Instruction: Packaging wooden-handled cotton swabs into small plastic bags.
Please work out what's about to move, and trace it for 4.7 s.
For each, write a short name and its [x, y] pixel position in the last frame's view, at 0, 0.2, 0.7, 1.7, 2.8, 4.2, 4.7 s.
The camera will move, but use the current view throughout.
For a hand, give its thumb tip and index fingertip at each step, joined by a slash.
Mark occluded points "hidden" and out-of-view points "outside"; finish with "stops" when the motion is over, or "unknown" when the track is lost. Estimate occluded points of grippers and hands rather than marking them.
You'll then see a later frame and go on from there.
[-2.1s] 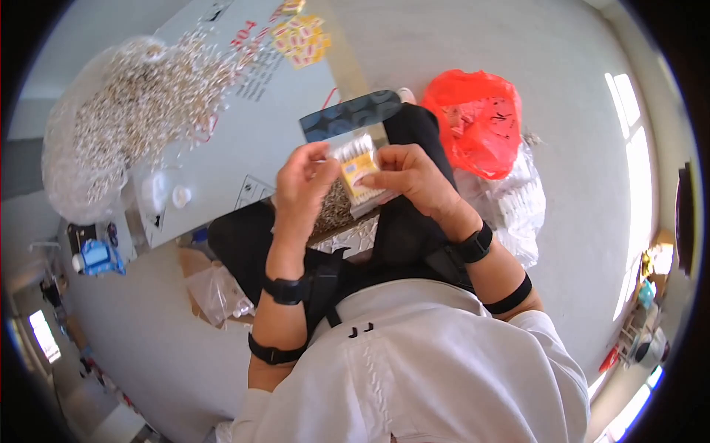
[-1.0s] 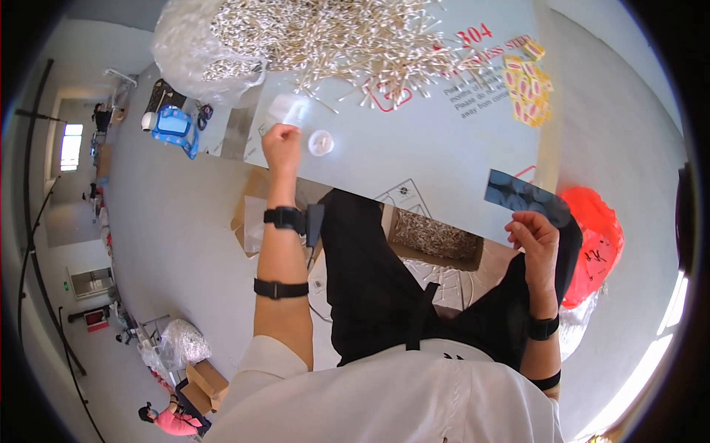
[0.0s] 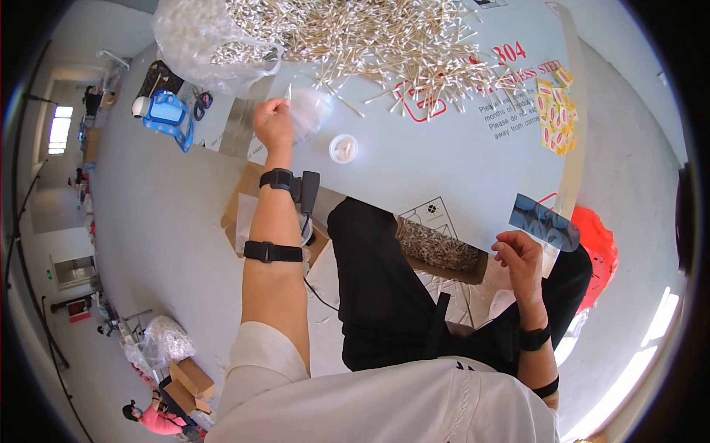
small empty clear plastic bag: [305, 111] [293, 110] [449, 237] [512, 266] [577, 293] [591, 240] [592, 243]
left hand: [289, 105]/[284, 105] [268, 92]/[266, 93] [406, 172]/[403, 173] [502, 240]/[495, 230] [557, 271]/[545, 273] [571, 219]/[576, 217] [568, 225]/[574, 222]
right hand: [499, 243]/[497, 238] [492, 238]/[492, 227] [453, 245]/[451, 251] [511, 255]/[505, 265] [546, 283]/[539, 288] [567, 235]/[564, 237] [567, 239]/[565, 242]

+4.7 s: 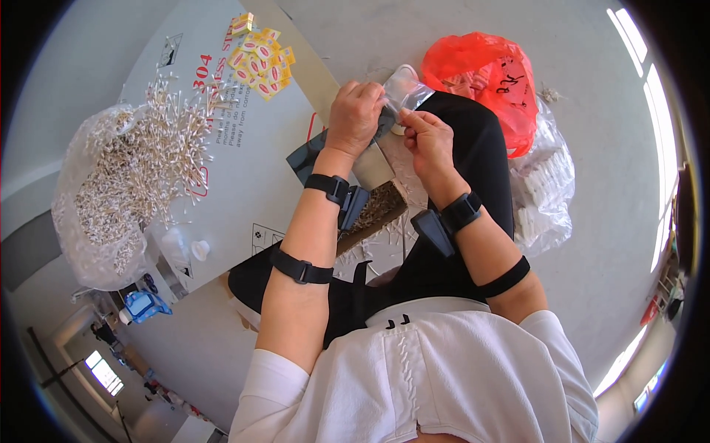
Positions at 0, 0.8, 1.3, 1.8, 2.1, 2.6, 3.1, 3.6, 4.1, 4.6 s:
small empty clear plastic bag: [405, 92] [399, 105] [377, 114] [371, 123] [371, 117] stops
small bunch of wooden cotton swabs: hidden hidden hidden hidden hidden [216, 139] [224, 142] [242, 148] [277, 156] [291, 155]
left hand: [383, 101]/[381, 95] [370, 102]/[374, 94] [349, 118]/[346, 115] [332, 114]/[328, 114] [221, 160]/[193, 150] [251, 165]/[225, 152] [241, 167]/[224, 156] [268, 190]/[236, 179] [294, 174]/[279, 165] [295, 167]/[272, 152]
right hand: [401, 110]/[403, 115] [395, 117]/[396, 121] [363, 146]/[374, 147] [387, 146]/[399, 157] [331, 152]/[340, 153] [257, 141]/[258, 123] [247, 120]/[247, 117] [242, 126]/[241, 107] [280, 143]/[278, 138] [316, 147]/[283, 130]

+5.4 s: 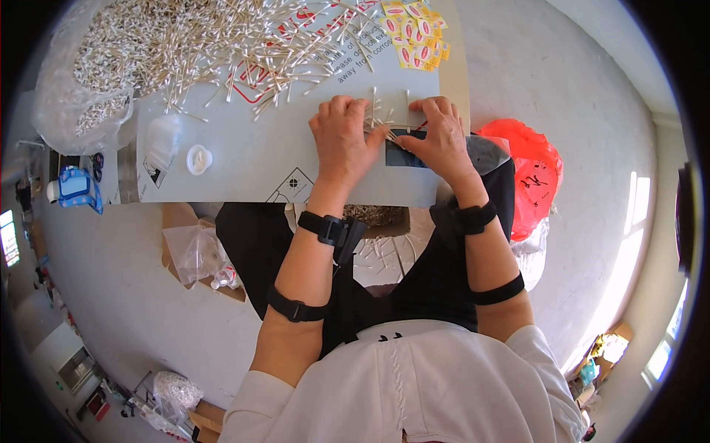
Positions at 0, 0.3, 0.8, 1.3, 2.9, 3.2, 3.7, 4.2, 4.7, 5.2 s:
small bunch of wooden cotton swabs: [385, 128] [385, 119] [385, 127] [377, 129] [373, 121] [373, 121] [375, 126] [387, 122] [388, 123] [380, 123]
left hand: [383, 130]/[365, 103] [362, 103]/[361, 99] [368, 130]/[369, 116] [373, 146]/[364, 119] [354, 116]/[337, 89] [348, 124]/[338, 96] [372, 164]/[371, 151] [382, 119]/[368, 89] [382, 101]/[365, 76] [394, 174]/[388, 164]
right hand: [401, 137]/[416, 108] [402, 133]/[411, 123] [400, 96]/[401, 95] [371, 101]/[382, 94] [396, 131]/[406, 112] [391, 177]/[409, 159] [388, 139]/[395, 137] [411, 101]/[411, 86] [396, 102]/[394, 87] [432, 99]/[419, 91]

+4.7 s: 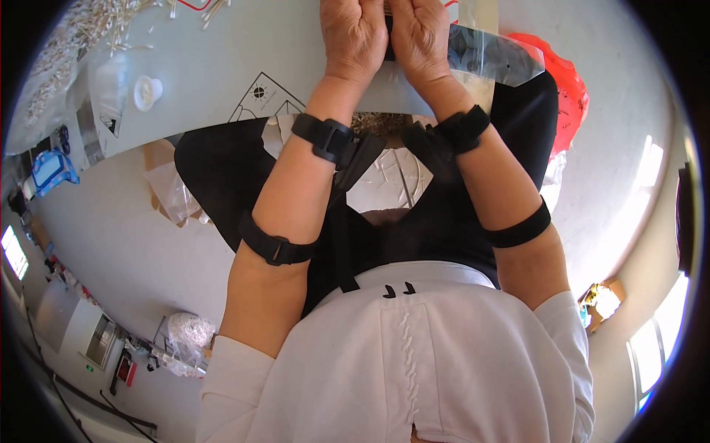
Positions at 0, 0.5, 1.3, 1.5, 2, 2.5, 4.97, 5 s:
small bunch of wooden cotton swabs: [387, 9] [375, 9] [392, 9] [393, 11] [397, 16] [400, 24] stops
left hand: outside [397, 73]/[388, 60] [381, 48]/[391, 33] [356, 25]/[370, 13] [368, 2]/outside [371, 31]/[374, 1] [363, 28]/[372, 25] [364, 35]/[373, 31]
right hand: outside outside outside [446, 4]/outside [437, 11]/outside [447, 8]/outside [413, 64]/[417, 60] [413, 64]/[416, 59]

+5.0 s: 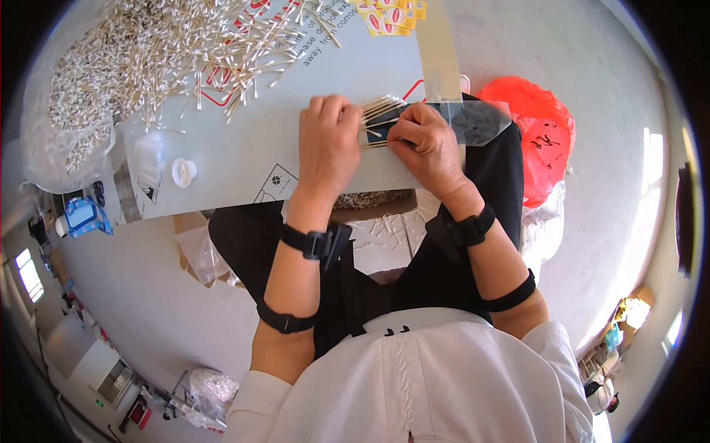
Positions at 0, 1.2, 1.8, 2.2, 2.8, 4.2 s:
left hand: [352, 124]/[358, 121] [358, 106]/[335, 76] [317, 93]/[297, 69] [316, 90]/[316, 77] [359, 74]/[355, 72] [364, 108]/[370, 91]
right hand: [395, 143]/[396, 139] [411, 100]/[399, 79] [422, 98]/[408, 81] [422, 98]/[408, 83] [419, 97]/[406, 83] [418, 93]/[405, 72]

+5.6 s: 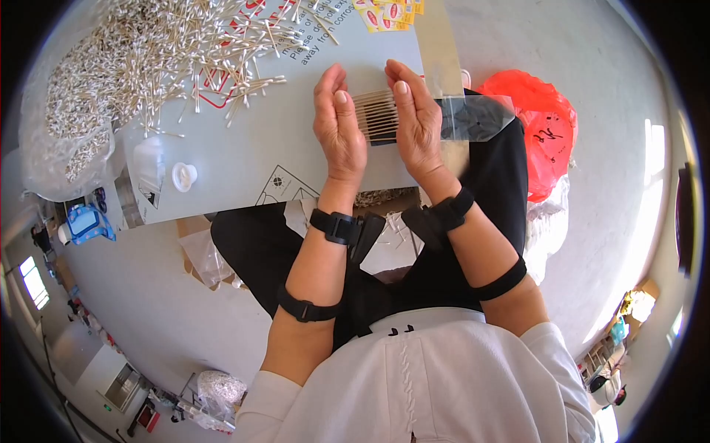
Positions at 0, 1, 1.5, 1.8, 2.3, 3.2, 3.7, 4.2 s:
single wooden cotton swab: hidden hidden hidden hidden hidden hidden [378, 91] [369, 73]
left hand: [342, 89]/[337, 65] [394, 154]/[368, 103] unknown
right hand: [401, 82]/[393, 63] [409, 129]/[407, 125] [407, 125]/[405, 121] [406, 127]/[403, 122] [406, 117]/[401, 109] [405, 115]/[402, 106] [401, 96]/[397, 91] [389, 66]/[390, 62]

